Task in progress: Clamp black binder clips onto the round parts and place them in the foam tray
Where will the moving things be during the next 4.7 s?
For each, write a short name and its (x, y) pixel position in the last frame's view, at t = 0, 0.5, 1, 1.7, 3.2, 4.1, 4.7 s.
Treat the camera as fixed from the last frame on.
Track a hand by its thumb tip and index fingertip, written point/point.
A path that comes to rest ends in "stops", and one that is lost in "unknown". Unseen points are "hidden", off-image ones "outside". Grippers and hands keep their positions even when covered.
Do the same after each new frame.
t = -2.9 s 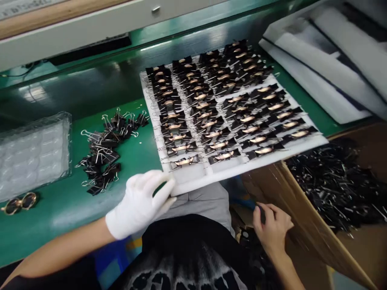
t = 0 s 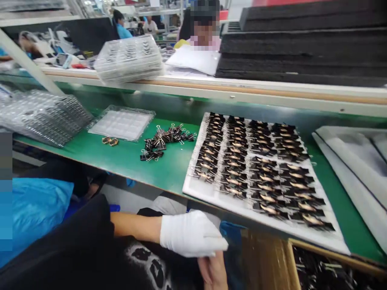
gold round watch case: (114, 142) (114, 142) (113, 143) (173, 165) (187, 168) (193, 172) (188, 176)
black round disc: hidden (165, 200) (168, 180) (188, 153) (189, 165) (195, 170) (188, 174)
left hand: (217, 258)/(215, 253) (181, 168)/(181, 164) (119, 142)/(116, 144) (167, 153)/(163, 162) (187, 160)/(189, 170) (191, 170)/(190, 172) (160, 142)/(155, 148)

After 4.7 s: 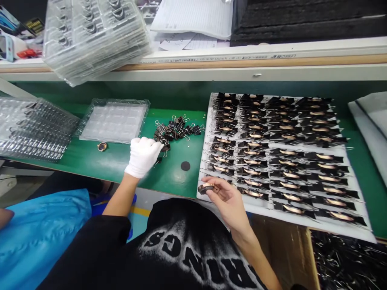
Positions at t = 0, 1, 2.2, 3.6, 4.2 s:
gold round watch case: (206, 190) (226, 193) (232, 188) (220, 193) (225, 206)
black binder clip: hidden (218, 182) (230, 183) (234, 196) (238, 207)
black binder clip: hidden hidden hidden (205, 171) (211, 181)
left hand: (163, 146)/(159, 151) (216, 191)/(194, 183) unknown
right hand: (207, 189)/(207, 185) (219, 197)/(218, 193) (231, 191)/(232, 175) (215, 194)/(216, 185) (219, 209)/(222, 200)

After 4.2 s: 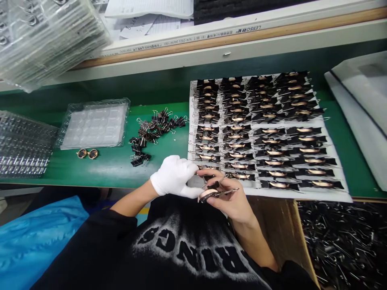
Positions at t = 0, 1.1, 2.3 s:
gold round watch case: (209, 194) (218, 174) (207, 192)
black binder clip: (221, 193) (227, 172) (218, 194)
black binder clip: (197, 172) (206, 177) (197, 189)
left hand: (207, 193)/(191, 172) (198, 183)/(182, 184) (204, 196)/(209, 176)
right hand: (204, 198)/(206, 189) (212, 173)/(213, 168) (215, 197)/(209, 180)

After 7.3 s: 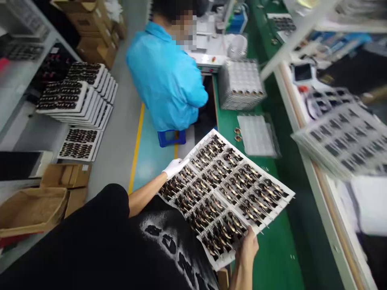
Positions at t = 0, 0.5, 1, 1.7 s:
white foam tray filled with clipped parts: (221, 197) (151, 157) (117, 157) (102, 130)
left hand: (187, 162)/(185, 162) (109, 163)/(112, 165) (79, 173)/(90, 174) (64, 148)/(77, 151)
right hand: (242, 222)/(241, 223) (174, 145)/(178, 149) (143, 131)/(146, 130) (124, 109)/(128, 110)

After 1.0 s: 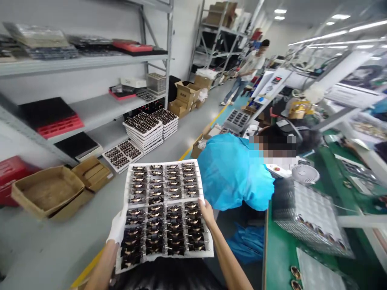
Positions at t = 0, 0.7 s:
white foam tray filled with clipped parts: (163, 209) (166, 175)
left hand: (128, 205)/(132, 209) (136, 175)/(139, 181)
right hand: (197, 199)/(199, 198) (190, 167)/(191, 167)

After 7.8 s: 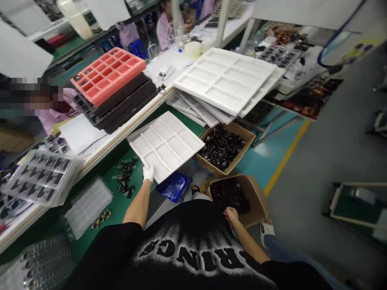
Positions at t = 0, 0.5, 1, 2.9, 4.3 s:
empty white foam tray: (166, 145) (166, 139) (177, 142) hidden hidden
handful of black discs: hidden hidden hidden (225, 202) (236, 201)
left hand: (155, 164)/(152, 163) (175, 170)/(172, 164) (214, 220)/(213, 214) (216, 209)/(219, 202) (241, 198)/(240, 196)

